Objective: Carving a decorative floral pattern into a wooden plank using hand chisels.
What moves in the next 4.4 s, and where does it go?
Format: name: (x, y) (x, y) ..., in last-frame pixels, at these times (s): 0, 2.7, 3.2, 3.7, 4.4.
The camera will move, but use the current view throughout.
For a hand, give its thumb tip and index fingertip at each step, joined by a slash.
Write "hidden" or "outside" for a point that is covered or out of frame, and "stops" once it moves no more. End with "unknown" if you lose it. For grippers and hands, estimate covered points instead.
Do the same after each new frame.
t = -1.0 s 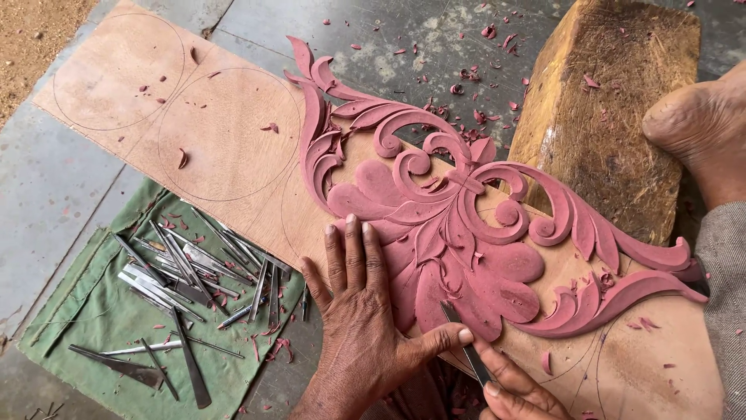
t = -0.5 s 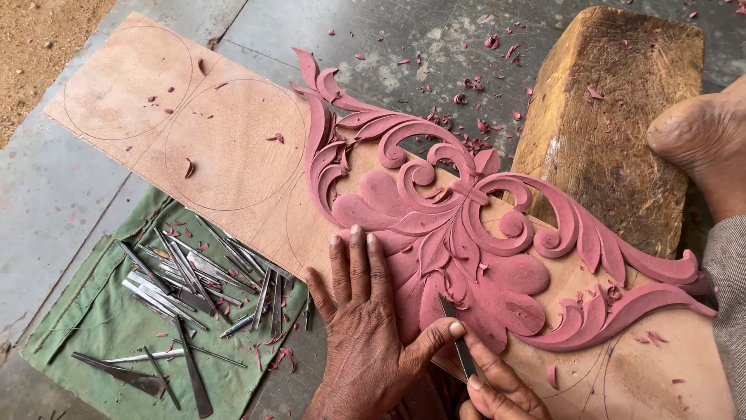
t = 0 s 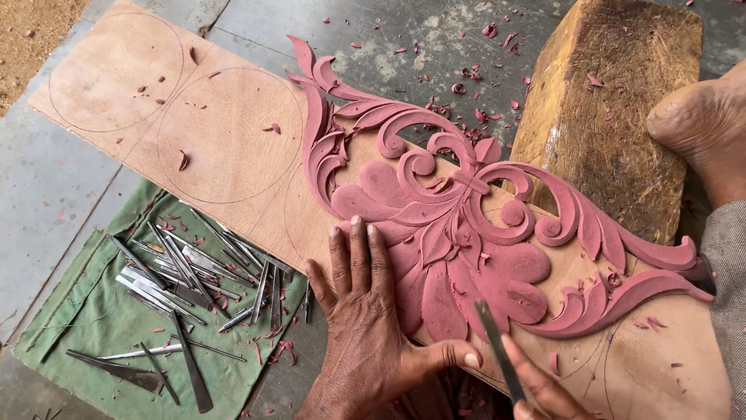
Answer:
flat steel carving chisel: (500, 354) hidden (461, 342) (462, 343) (467, 350)
left hand: (474, 363)/(359, 233) (473, 353)/(362, 235) (461, 326)/(362, 240) (461, 323)/(362, 240) (470, 340)/(361, 237)

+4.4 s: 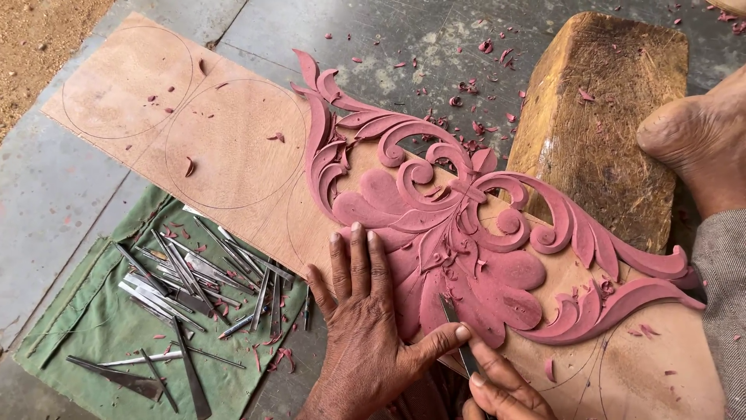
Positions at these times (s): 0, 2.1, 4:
left hand: (468, 337)/(363, 237) (463, 340)/(362, 242) (453, 328)/(366, 241)

